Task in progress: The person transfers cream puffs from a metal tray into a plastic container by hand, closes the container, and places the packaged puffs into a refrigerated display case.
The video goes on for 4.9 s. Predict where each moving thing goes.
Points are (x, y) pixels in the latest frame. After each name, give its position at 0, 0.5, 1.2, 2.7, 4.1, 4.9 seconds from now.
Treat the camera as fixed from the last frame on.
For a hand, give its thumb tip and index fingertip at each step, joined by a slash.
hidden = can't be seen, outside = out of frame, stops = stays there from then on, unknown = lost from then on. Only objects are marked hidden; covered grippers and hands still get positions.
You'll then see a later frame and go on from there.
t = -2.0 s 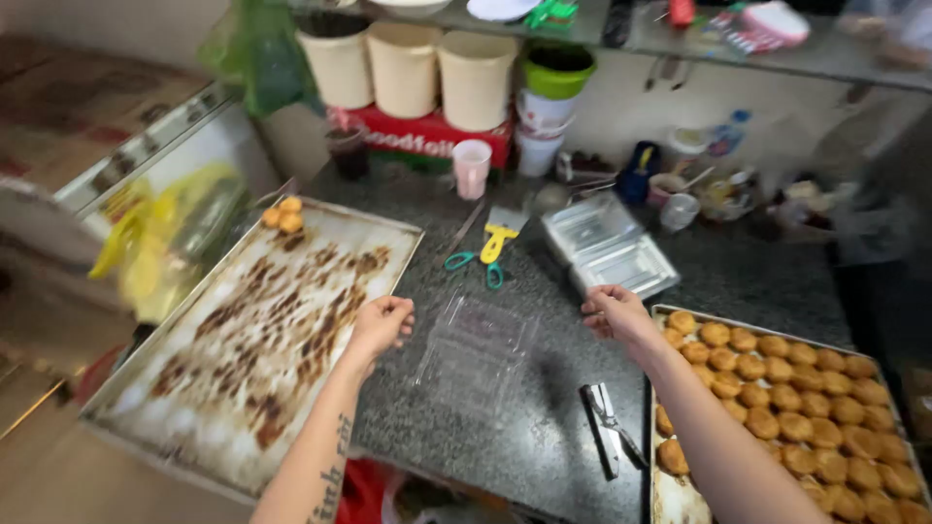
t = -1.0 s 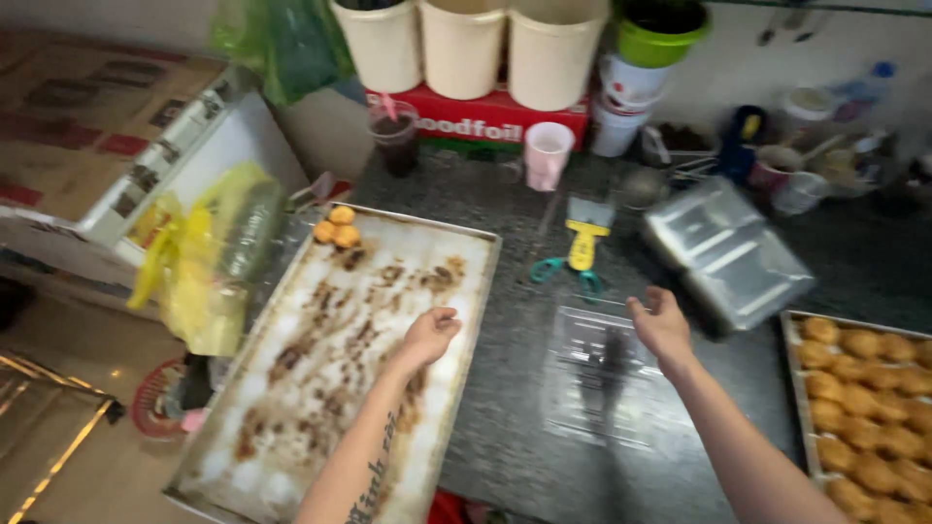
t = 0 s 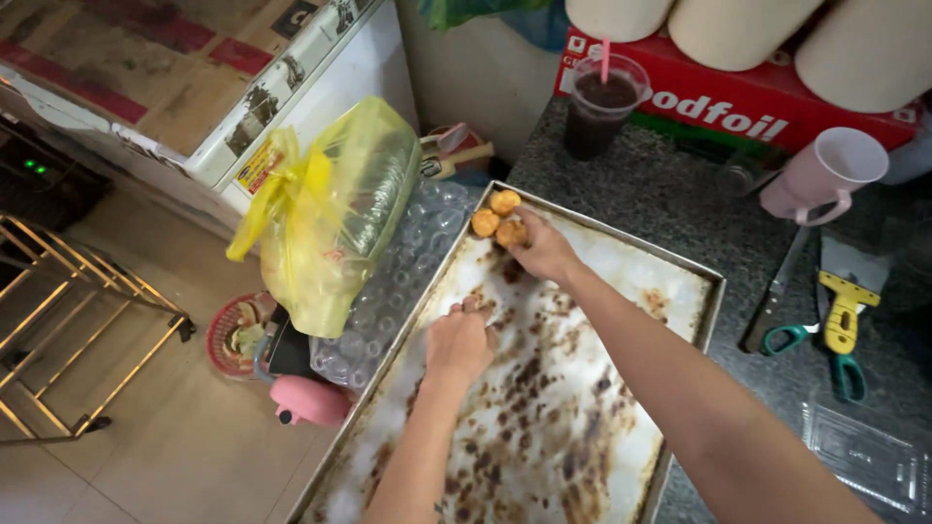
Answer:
golden cream puff: (511, 231) (549, 254) (930, 470) hidden (822, 462) (822, 462)
golden cream puff: (504, 201) (504, 201) (504, 201) (504, 201) (883, 414) (854, 476)
left hand: (489, 332)/(485, 319) (488, 326)/(489, 313) (768, 436)/(748, 404) (492, 323)/(487, 291) (713, 394)/(689, 358) (668, 369)/(650, 341)
right hand: (509, 246)/(518, 206) (551, 261)/(556, 241) outside (514, 234)/(517, 201) (910, 446)/(900, 409) (843, 398)/(840, 375)

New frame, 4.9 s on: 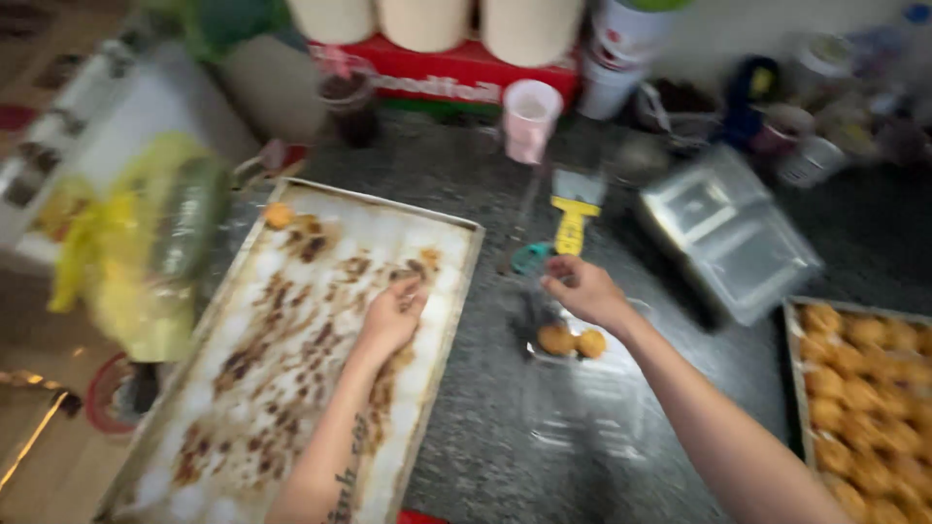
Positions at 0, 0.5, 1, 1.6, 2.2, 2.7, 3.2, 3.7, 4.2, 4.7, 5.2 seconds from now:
golden cream puff: (278, 215) (278, 215) (284, 207) (536, 254) (646, 359) (658, 403) (682, 441) stops
golden cream puff: (845, 498) (845, 498) (845, 498) (845, 498) (845, 498) (845, 498) (856, 520) outside (853, 519) (699, 397) (614, 387)
left hand: (423, 294)/(415, 278) (302, 288)/(299, 288) (290, 293)/(288, 283) (356, 291)/(350, 272) (554, 360)/(535, 332) (550, 405)/(547, 375) (559, 417)/(545, 384) (673, 418)/(656, 377) (573, 386)/(544, 365) (572, 384)/(577, 389) (583, 399)/(586, 395)
right hand: (544, 281)/(551, 266) (300, 224)/(307, 197) (277, 219)/(286, 192) (521, 267)/(536, 243) (648, 381)/(654, 345) (669, 433)/(672, 390) outside/(843, 502) outside outside/(883, 501) (706, 417)/(713, 390) (622, 396)/(637, 378)

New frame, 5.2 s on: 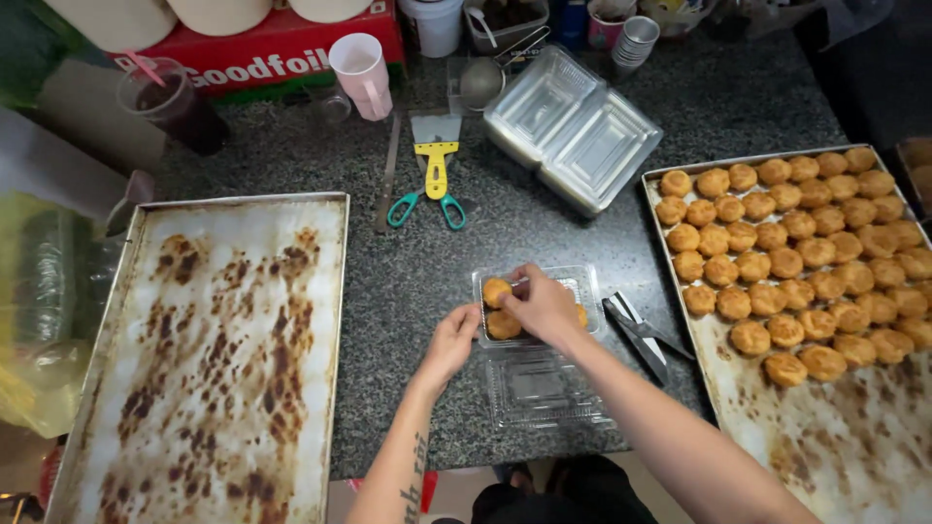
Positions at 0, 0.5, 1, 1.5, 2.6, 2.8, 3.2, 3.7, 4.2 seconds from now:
golden cream puff: (699, 300) (699, 300) (692, 298) (661, 270) (528, 292) stops
golden cream puff: (732, 303) (732, 303) (732, 303) (732, 303) (732, 303) (732, 303) (709, 299) (678, 293) (647, 288)
golden cream puff: (785, 368) (785, 368) hidden hidden hidden (778, 367) (775, 376) (753, 384) (723, 336)
left hand: (477, 313)/(485, 310) (471, 308)/(474, 302) (520, 254)/(514, 242) (454, 310)/(452, 304) (532, 264)/(529, 255) (713, 313)/(720, 289) (735, 318)/(764, 294) (714, 329)/(740, 314) (680, 306)/(680, 271)
right hand: (500, 296)/(515, 277) (581, 278)/(585, 264) (711, 314)/(710, 281) (658, 277)/(675, 254) (768, 314)/(772, 307) (809, 372)/(816, 346) (798, 395)/(809, 352) (779, 402)/(780, 370) (741, 343)/(752, 320)

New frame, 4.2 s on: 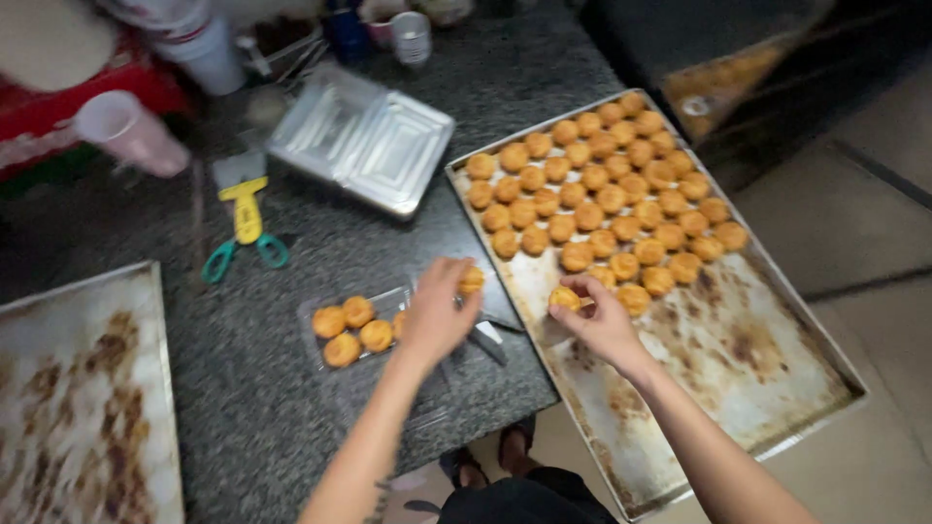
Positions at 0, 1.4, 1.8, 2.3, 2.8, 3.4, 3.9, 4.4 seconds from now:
clear plastic clamshell container: (379, 361) (379, 361) (379, 361) (379, 361) (379, 361) (379, 361) (391, 373) (338, 408)
black and silver stapler: (491, 338) (491, 338) (491, 338) (491, 338) (491, 338) (452, 316) (476, 320) (504, 378)
golden cream puff: (342, 349) (342, 349) (342, 349) (342, 349) (342, 349) (342, 349) (342, 349) (322, 370)
golden cream puff: (376, 335) (376, 335) (376, 335) (376, 335) (376, 335) (376, 335) (376, 335) (336, 405)
golden cream puff: (402, 325) (402, 325) (402, 325) (402, 325) (402, 325) (402, 325) (402, 325) (351, 434)
golden cream puff: (328, 322) (328, 322) (328, 322) (328, 322) (328, 322) (328, 322) (328, 322) (354, 338)
golden cream puff: (357, 310) (357, 310) (357, 310) (357, 310) (357, 310) (357, 310) (357, 310) (364, 371)
golden cream puff: (469, 278) (386, 297) (391, 299) (397, 296) (396, 297) (401, 297) (401, 297) (380, 373)
golden cream puff: (564, 298) (410, 290) (414, 293) (414, 289) (414, 290) (422, 288) (422, 288) (394, 388)
left hand: (478, 293)/(471, 260) (371, 304)/(360, 276) (373, 311)/(363, 271) (381, 305)/(370, 282) (373, 304)/(367, 278) (356, 327)/(348, 298) (402, 472)/(405, 458) (242, 465)/(187, 437)
right hand: (554, 308)/(564, 282) (395, 299)/(378, 271) (398, 299)/(384, 274) (396, 298)/(382, 272) (396, 296)/(382, 272) (459, 304)/(467, 284) (476, 322)/(493, 326) (524, 321)/(484, 353)

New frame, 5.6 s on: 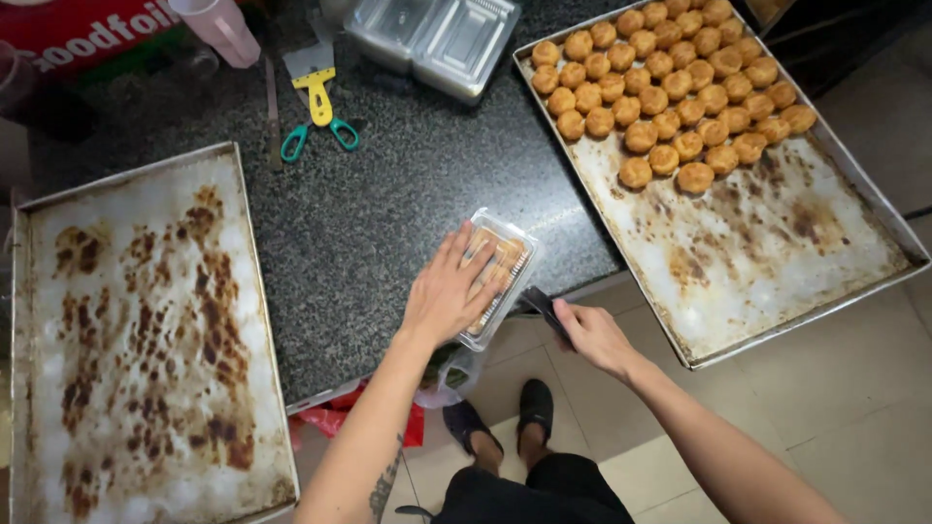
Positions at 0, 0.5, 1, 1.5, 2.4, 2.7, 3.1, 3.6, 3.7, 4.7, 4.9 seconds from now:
clear plastic clamshell container: (488, 277) (490, 280) (488, 276) (461, 242) (475, 245) (474, 247) (475, 248) (459, 245) (460, 258) (446, 295) (447, 299)
black and silver stapler: (548, 313) (537, 317) (532, 314) (571, 274) (541, 321) (532, 322) (528, 321) (579, 291) (589, 268) (565, 299) (554, 307)
left hand: (498, 284)/(489, 245) (500, 286)/(494, 244) (498, 285)/(493, 244) (441, 274)/(424, 273) (499, 306)/(504, 317) (501, 307)/(505, 319) (503, 308)/(506, 322) (451, 306)/(449, 314) (419, 316)/(416, 320) (505, 257)/(505, 263) (512, 270)/(511, 272)
right hand: (559, 305)/(569, 344) (545, 308)/(562, 340) (540, 310)/(558, 337) (589, 254)/(564, 293) (551, 314)/(561, 347) (544, 315)/(555, 348) (540, 316)/(556, 347) (558, 303)/(562, 312) (568, 271)/(559, 282) (579, 286)/(583, 328) (567, 294)/(580, 333)

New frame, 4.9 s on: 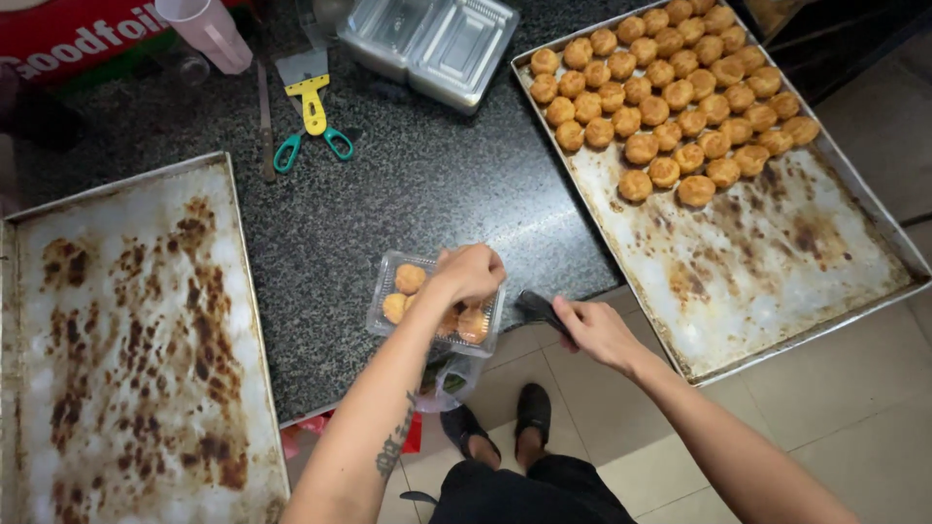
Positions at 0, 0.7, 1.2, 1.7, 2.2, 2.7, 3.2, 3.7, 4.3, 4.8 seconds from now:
clear plastic clamshell container: (435, 303) (442, 310) (440, 305) (398, 293) (356, 336) outside outside outside outside outside
black and silver stapler: (542, 313) (535, 326) (535, 321) (496, 248) (485, 276) (485, 276) hidden hidden hidden hidden
golden cream puff: hidden hidden hidden hidden hidden (43, 520) outside outside hidden hidden
golden cream puff: hidden hidden hidden hidden hidden (78, 479) outside outside hidden hidden
golden cream puff: hidden hidden hidden hidden hidden (123, 499) outside outside hidden hidden
golden cream puff: hidden hidden hidden hidden hidden (160, 521) outside outside hidden hidden
left hand: (500, 275)/(500, 276) (514, 294)/(513, 299) (513, 282)/(506, 282) (366, 289)/(343, 304) (333, 344)/(317, 357) outside outside outside unknown
right hand: (555, 300)/(568, 339) (546, 317)/(559, 342) (548, 315)/(558, 339) (496, 264)/(520, 236) (398, 306)/(408, 270) (115, 492)/(122, 439) outside outside outside outside

